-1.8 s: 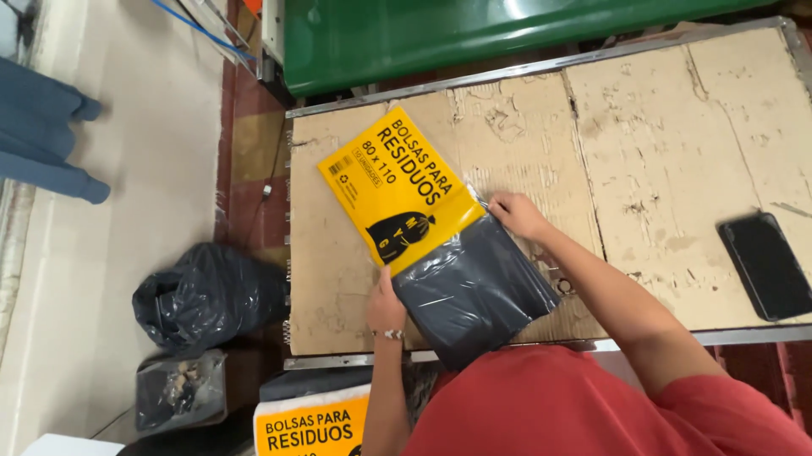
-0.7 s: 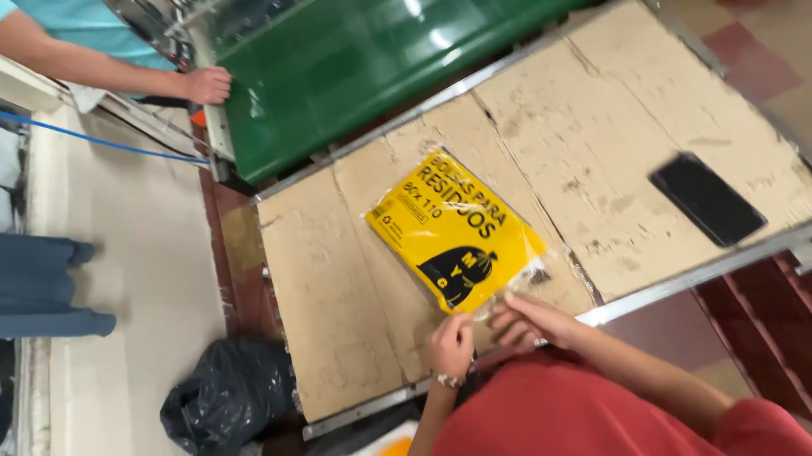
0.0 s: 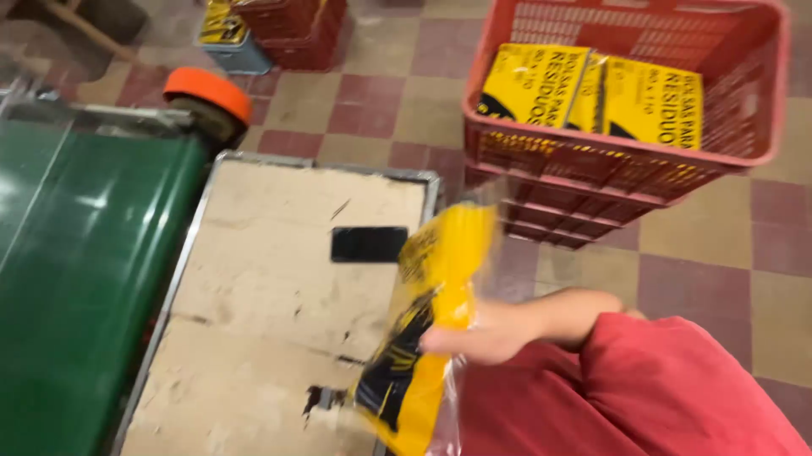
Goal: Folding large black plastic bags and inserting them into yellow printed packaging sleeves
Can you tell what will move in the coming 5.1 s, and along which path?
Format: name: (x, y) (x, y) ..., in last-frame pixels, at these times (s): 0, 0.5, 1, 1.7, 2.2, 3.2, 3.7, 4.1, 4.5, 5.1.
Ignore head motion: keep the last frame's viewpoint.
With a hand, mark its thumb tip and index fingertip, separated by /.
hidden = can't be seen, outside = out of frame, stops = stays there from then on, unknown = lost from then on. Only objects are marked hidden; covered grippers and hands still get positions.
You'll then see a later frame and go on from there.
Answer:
yellow printed packaging sleeve: (425, 323) (702, 23) (640, 93) hidden hidden hidden hidden hidden hidden hidden
right hand: (411, 341)/(411, 360) (660, 52)/(646, 86) (460, 292)/(492, 290) (297, 390)/(291, 372) (299, 382)/(282, 351) (312, 375)/(291, 355) (297, 373)/(281, 352) (294, 435)/(280, 432) (297, 359)/(293, 350) (322, 331)/(334, 324)

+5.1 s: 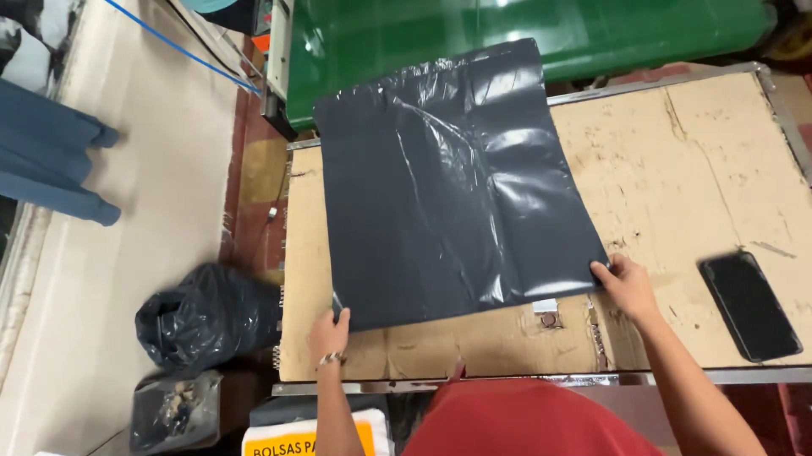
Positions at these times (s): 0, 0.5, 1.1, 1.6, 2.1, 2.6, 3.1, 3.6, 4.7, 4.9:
large black plastic bag: (450, 190) (454, 159) (450, 179) (442, 173) (423, 182) (420, 185) (406, 201) (407, 265) (504, 252) (522, 248)
left hand: (351, 310)/(343, 322) (437, 249)/(426, 231) (469, 222)/(461, 194) (368, 172)/(380, 168) (343, 201)/(327, 193) (368, 196)/(361, 174) (318, 172)/(317, 175) (357, 336)/(359, 338) (417, 275)/(392, 243) (415, 340)/(405, 299)
right hand: (594, 266)/(602, 274) (502, 274)/(505, 250) (537, 124)/(564, 111) (546, 122)/(549, 111) (575, 154)/(560, 154) (522, 161)/(527, 134) (574, 113)/(579, 113) (597, 318)/(599, 306) (517, 246)/(541, 206) (522, 261)/(545, 226)

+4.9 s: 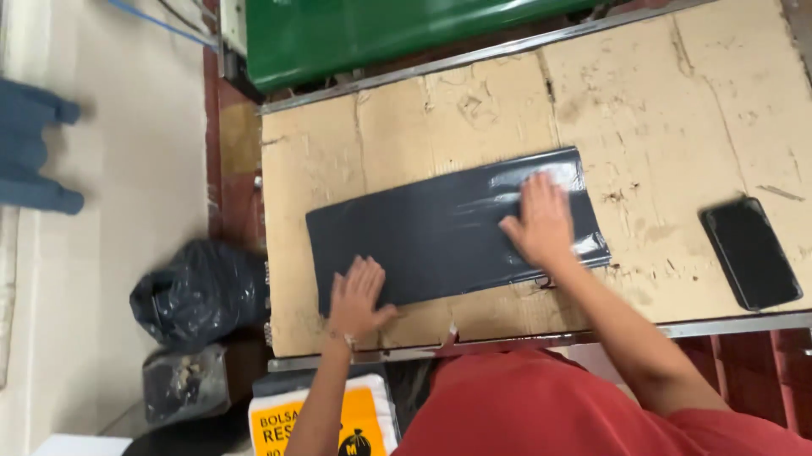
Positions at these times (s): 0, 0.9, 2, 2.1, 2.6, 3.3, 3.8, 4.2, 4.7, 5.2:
large black plastic bag: (454, 229) (509, 236) (460, 238) (464, 235) (461, 234) (463, 248) (545, 264) (569, 261) (643, 259) (561, 282)
yellow printed packaging sleeve: (317, 424) (317, 424) (317, 424) (317, 424) (315, 442) (237, 441) (324, 294) (440, 236) (464, 163) (463, 140)
left hand: (397, 309)/(384, 268) (427, 255)/(423, 258) (366, 429)/(366, 429) (378, 440)/(367, 439) (363, 431)/(368, 429) (168, 445)/(166, 434) (316, 288)/(337, 263) (341, 235)/(358, 224) (465, 224)/(461, 224) (460, 198)/(461, 192)
right hand: (501, 222)/(524, 182) (526, 309)/(528, 308) (492, 224)/(495, 219) (496, 222)/(499, 219) (493, 222)/(497, 220) (504, 235)/(500, 225) (603, 257)/(602, 257) (627, 264)/(624, 266) (707, 291)/(706, 278) (618, 295)/(617, 298)

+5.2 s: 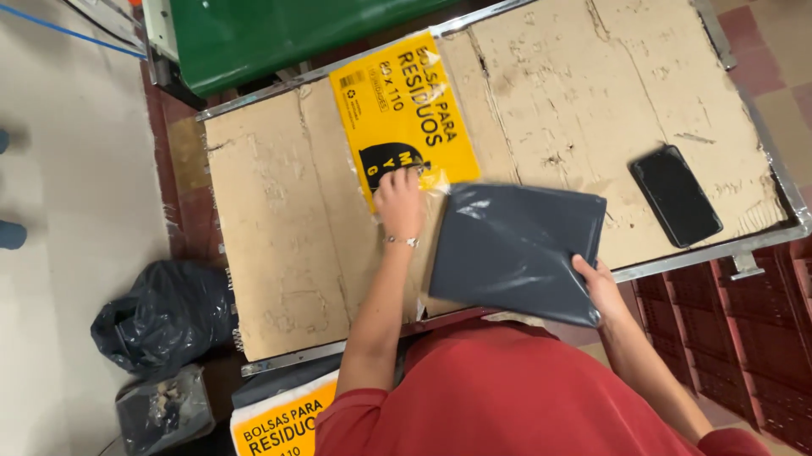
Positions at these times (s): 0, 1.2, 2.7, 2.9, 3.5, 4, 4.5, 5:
large black plastic bag: (518, 251) (437, 252) hidden hidden hidden hidden hidden hidden
yellow printed packaging sleeve: (403, 124) (379, 153) hidden hidden outside hidden hidden hidden
left hand: (411, 183)/(411, 176) (370, 262)/(371, 236) unknown
right hand: (569, 255)/(569, 258) (470, 185)/(476, 191) unknown

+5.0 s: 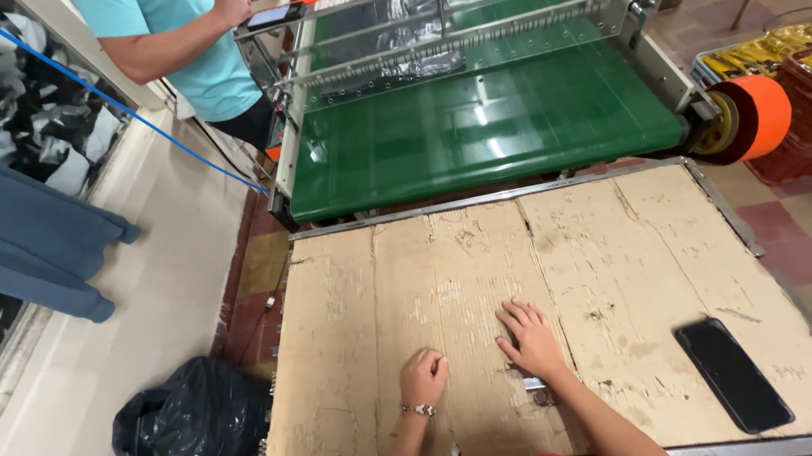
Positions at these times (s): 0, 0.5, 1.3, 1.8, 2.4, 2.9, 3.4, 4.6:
large black plastic bag: (384, 48) (384, 48) (384, 48) (373, 206) (380, 331) (427, 289) (429, 294) (435, 273)
left hand: (441, 359)/(439, 366) (443, 281)/(441, 279) (375, 211)/(395, 210) (347, 303)/(356, 304) (248, 315)/(249, 317) (328, 398)/(322, 425) (322, 420)/(321, 427) (423, 270)/(416, 252)
right hand: (496, 339)/(497, 312) (497, 334)/(500, 304) (493, 337)/(504, 297) (508, 309)/(530, 274) (593, 371)/(569, 356) (575, 349)/(573, 354) (590, 373)/(602, 377) (506, 210)/(528, 202)

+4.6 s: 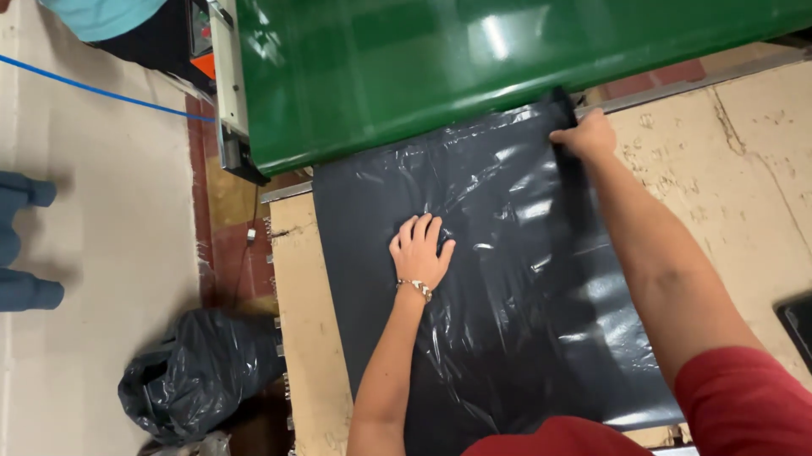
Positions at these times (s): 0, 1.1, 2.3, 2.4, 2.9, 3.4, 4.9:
large black plastic bag: (488, 279) (491, 319) (512, 350) (512, 352) (507, 345) (517, 325) (580, 330)
left hand: (452, 242)/(440, 219) (402, 245)/(387, 223) (360, 413)/(364, 410) (370, 423)/(371, 414) (421, 377)/(396, 352) (382, 272)/(370, 289) (484, 322)/(467, 328)
right hand: (551, 140)/(580, 127) (519, 224)/(517, 195) (660, 363)/(669, 361) (653, 385)/(665, 379) (582, 332)/(588, 288) (588, 220)/(611, 229) (605, 398)/(604, 388)

